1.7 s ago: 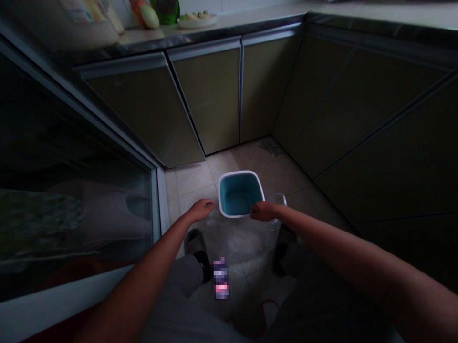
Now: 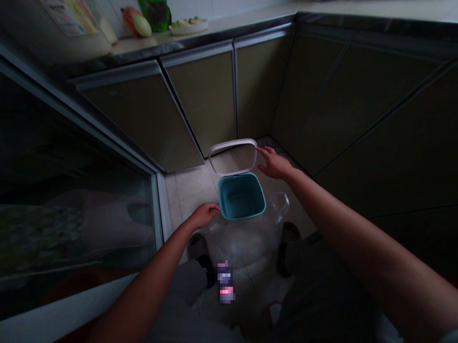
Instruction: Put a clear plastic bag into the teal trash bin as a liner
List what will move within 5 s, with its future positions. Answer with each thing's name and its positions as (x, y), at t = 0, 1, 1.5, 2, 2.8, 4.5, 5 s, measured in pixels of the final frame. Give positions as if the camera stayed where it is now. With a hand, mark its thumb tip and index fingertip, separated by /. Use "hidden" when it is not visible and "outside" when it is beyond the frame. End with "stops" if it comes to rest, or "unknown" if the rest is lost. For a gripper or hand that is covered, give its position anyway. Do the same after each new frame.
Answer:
clear plastic bag: (247, 238) (250, 262) (276, 17) (262, 333) (250, 217) (232, 197) (234, 185)
left hand: (218, 213)/(221, 213) (213, 237)/(215, 236) unknown
right hand: (259, 166)/(257, 149) (284, 215)/(289, 224) unknown

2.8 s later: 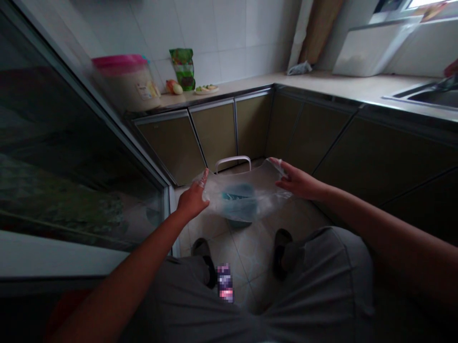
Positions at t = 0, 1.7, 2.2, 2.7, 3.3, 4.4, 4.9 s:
clear plastic bag: (242, 193) (232, 189) (234, 188) (235, 189) (239, 197) stops

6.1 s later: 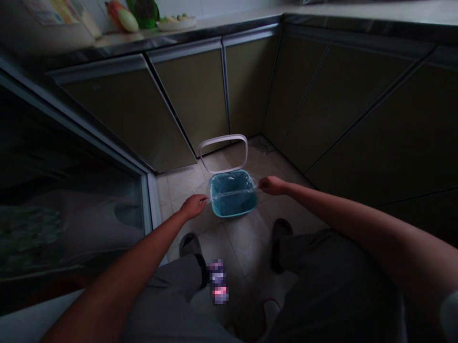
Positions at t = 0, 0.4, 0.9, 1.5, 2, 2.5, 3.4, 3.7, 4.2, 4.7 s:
left hand: (205, 201)/(209, 199) (208, 203)/(209, 203) (208, 217)/(209, 217) (209, 223)/(211, 223) (206, 197)/(207, 195) (207, 187)/(205, 184) (209, 179)/(209, 180) (210, 177)/(213, 178) (208, 178)/(210, 179) (203, 165)/(207, 164)
right hand: (265, 189)/(260, 189) (262, 194)/(259, 194) (266, 203)/(264, 205) (266, 209)/(264, 211) (261, 189)/(256, 187) (253, 184)/(249, 177) (251, 176)/(250, 178) (250, 174)/(251, 178) (248, 174)/(249, 177) (250, 160)/(247, 156)

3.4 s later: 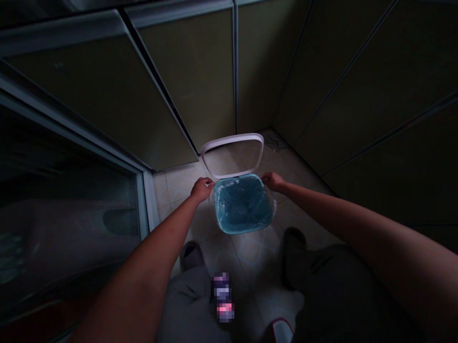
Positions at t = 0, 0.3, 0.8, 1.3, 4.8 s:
white hinged rim ring of the teal bin: (232, 156) (232, 156) (232, 156) (233, 156) (243, 203)
left hand: (213, 183)/(213, 184) (213, 181)/(217, 182) (211, 182)/(214, 183) (206, 168)/(211, 167) unknown
right hand: (262, 182)/(261, 182) (261, 178)/(261, 182) (258, 178)/(259, 181) (262, 163)/(258, 158) unknown

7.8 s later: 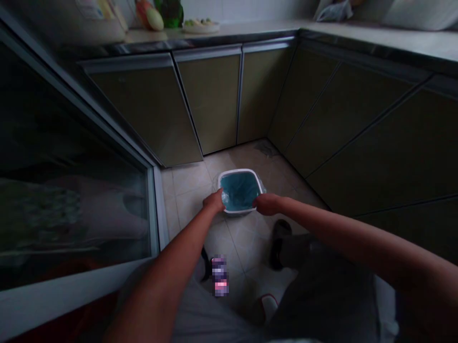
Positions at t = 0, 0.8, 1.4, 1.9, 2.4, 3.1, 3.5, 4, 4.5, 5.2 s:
white hinged rim ring of the teal bin: (240, 191) (242, 191) (242, 191) (242, 191) (242, 191) (241, 190) (242, 185) (237, 157) (236, 150) (235, 152)
left hand: (226, 208)/(223, 191) (214, 193)/(212, 183) (214, 181)/(192, 158) (214, 183)/(201, 163) (229, 227)/(226, 226) (228, 232)/(229, 224) (229, 231)/(232, 213) (231, 229)/(232, 211) unknown
right hand: (259, 212)/(257, 213) (270, 191)/(264, 187) (276, 180)/(281, 152) (269, 183)/(264, 174) (257, 216)/(251, 211) (256, 216)/(251, 211) (258, 206)/(251, 204) (253, 161)/(249, 144) (248, 156)/(247, 137) (263, 161)/(260, 145)

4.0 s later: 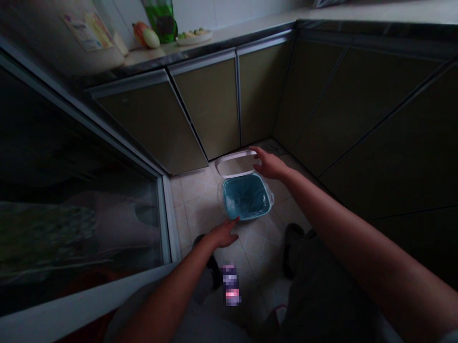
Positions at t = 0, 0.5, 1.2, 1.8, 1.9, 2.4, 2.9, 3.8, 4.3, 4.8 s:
clear plastic bag: (246, 196) (246, 196) (246, 196) (245, 196) (245, 196) (245, 204) (277, 272) (262, 289) (249, 257) (251, 238)
right hand: (255, 167)/(250, 149) (250, 162)/(248, 141) (266, 165)/(262, 149) (272, 195)/(272, 200) (273, 192)/(273, 195) (279, 191)/(281, 199) (374, 300)/(381, 305) (302, 229)/(313, 238) (290, 215)/(295, 223) (289, 210)/(295, 215)

